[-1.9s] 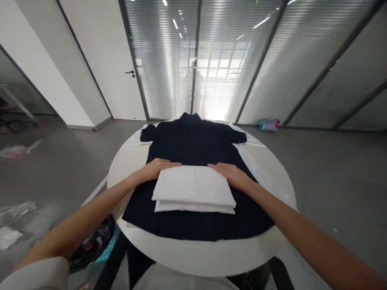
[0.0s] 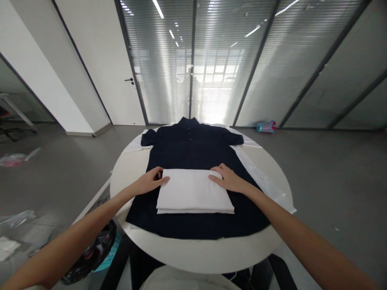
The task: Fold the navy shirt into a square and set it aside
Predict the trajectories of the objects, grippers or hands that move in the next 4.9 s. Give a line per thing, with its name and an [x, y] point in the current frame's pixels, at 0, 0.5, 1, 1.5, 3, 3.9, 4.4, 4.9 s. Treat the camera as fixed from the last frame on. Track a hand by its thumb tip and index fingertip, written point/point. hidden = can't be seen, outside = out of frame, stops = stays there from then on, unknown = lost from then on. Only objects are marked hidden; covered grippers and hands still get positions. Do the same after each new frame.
folded white shirt: [194, 191] [187, 188] [186, 191] [204, 171] [266, 162] [266, 152] stops
left hand: [169, 177]/[165, 175] [164, 175]/[160, 178] [164, 182]/[162, 168] [175, 151]/[174, 139] [226, 152]/[223, 145] [174, 151]/[172, 145] stops
right hand: [210, 176]/[210, 172] [203, 176]/[203, 171] [195, 174]/[199, 173] [204, 166]/[194, 158] [257, 154]/[261, 146] [208, 148]/[206, 142] [213, 141]/[212, 141] [232, 138]/[234, 138]

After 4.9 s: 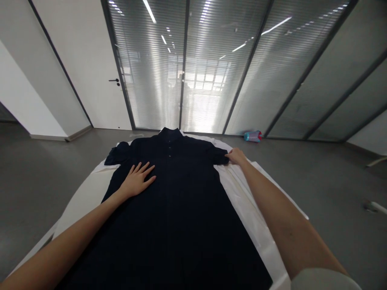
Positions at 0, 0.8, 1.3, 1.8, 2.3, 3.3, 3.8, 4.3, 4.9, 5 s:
navy short-sleeved shirt: [169, 201] [169, 200] [168, 200] [167, 200] [167, 200] [166, 190] [171, 186] [171, 187] [169, 189] [169, 189]

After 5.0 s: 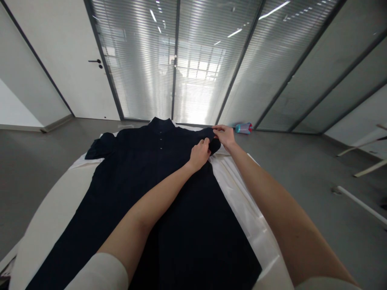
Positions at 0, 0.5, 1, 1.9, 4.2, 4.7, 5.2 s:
left hand: [207, 149]/[209, 143] [209, 151]/[211, 137] [209, 152]/[207, 152] [207, 151]/[208, 142] [217, 165]/[216, 156] [217, 166]/[217, 155] [216, 164]/[217, 152]
right hand: [212, 131]/[211, 128] [213, 133]/[214, 130] [216, 132]/[215, 130] [211, 134]/[214, 131] [222, 140]/[222, 140] [220, 141]/[222, 141] [212, 141]/[215, 142]

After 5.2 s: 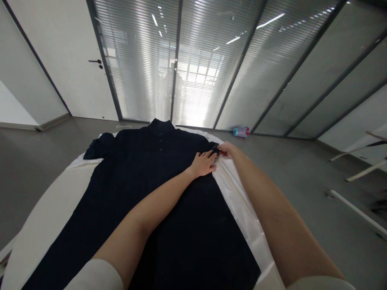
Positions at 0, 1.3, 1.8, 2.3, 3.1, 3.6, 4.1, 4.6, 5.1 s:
left hand: [216, 166]/[217, 154] [200, 150]/[200, 152] [203, 151]/[202, 150] [203, 149]/[203, 148] stops
right hand: [212, 144]/[215, 145] [201, 147]/[203, 147] [196, 145]/[199, 145] [202, 136]/[203, 135] [208, 134]/[207, 134] [208, 139]/[205, 136] [210, 142]/[204, 143] [211, 141]/[210, 141] [214, 142]/[214, 143]

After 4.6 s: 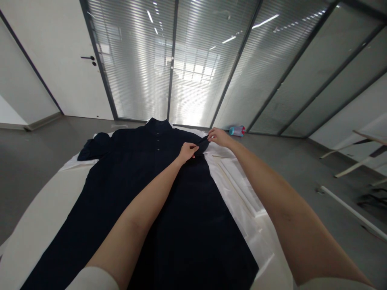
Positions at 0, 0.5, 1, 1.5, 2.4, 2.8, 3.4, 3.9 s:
navy short-sleeved shirt: [154, 189] [153, 189] [154, 189] [155, 188] [159, 199] stops
left hand: [198, 147]/[199, 149] [200, 147]/[200, 150] [215, 156]/[220, 149] [216, 171]/[221, 163] [147, 139]/[150, 135] [89, 144]/[84, 145] [91, 148]/[86, 146] [75, 229]/[82, 200]
right hand: [209, 140]/[207, 141] [211, 141]/[212, 143] [216, 136]/[215, 131] [219, 141]/[218, 140] [183, 150]/[187, 145] [183, 152]/[187, 147] [189, 150]/[191, 147] [205, 189]/[206, 182]

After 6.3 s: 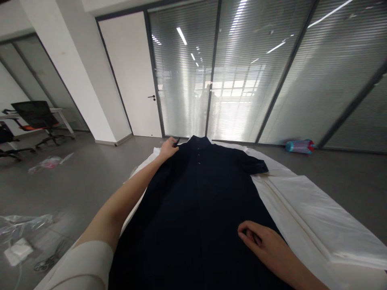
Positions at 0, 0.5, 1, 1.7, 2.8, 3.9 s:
navy short-sleeved shirt: [198, 209] [199, 208] [200, 207] [196, 208] [197, 206] [196, 202]
left hand: [177, 150]/[176, 144] [183, 153]/[181, 151] [190, 162]/[188, 157] [190, 164]/[188, 158] [212, 164]/[211, 162] [229, 172]/[228, 168]
right hand: [240, 234]/[238, 238] [241, 238]/[238, 238] [239, 225]/[238, 228] [255, 164]/[267, 158] [228, 167]/[226, 163] [219, 159]/[220, 156]

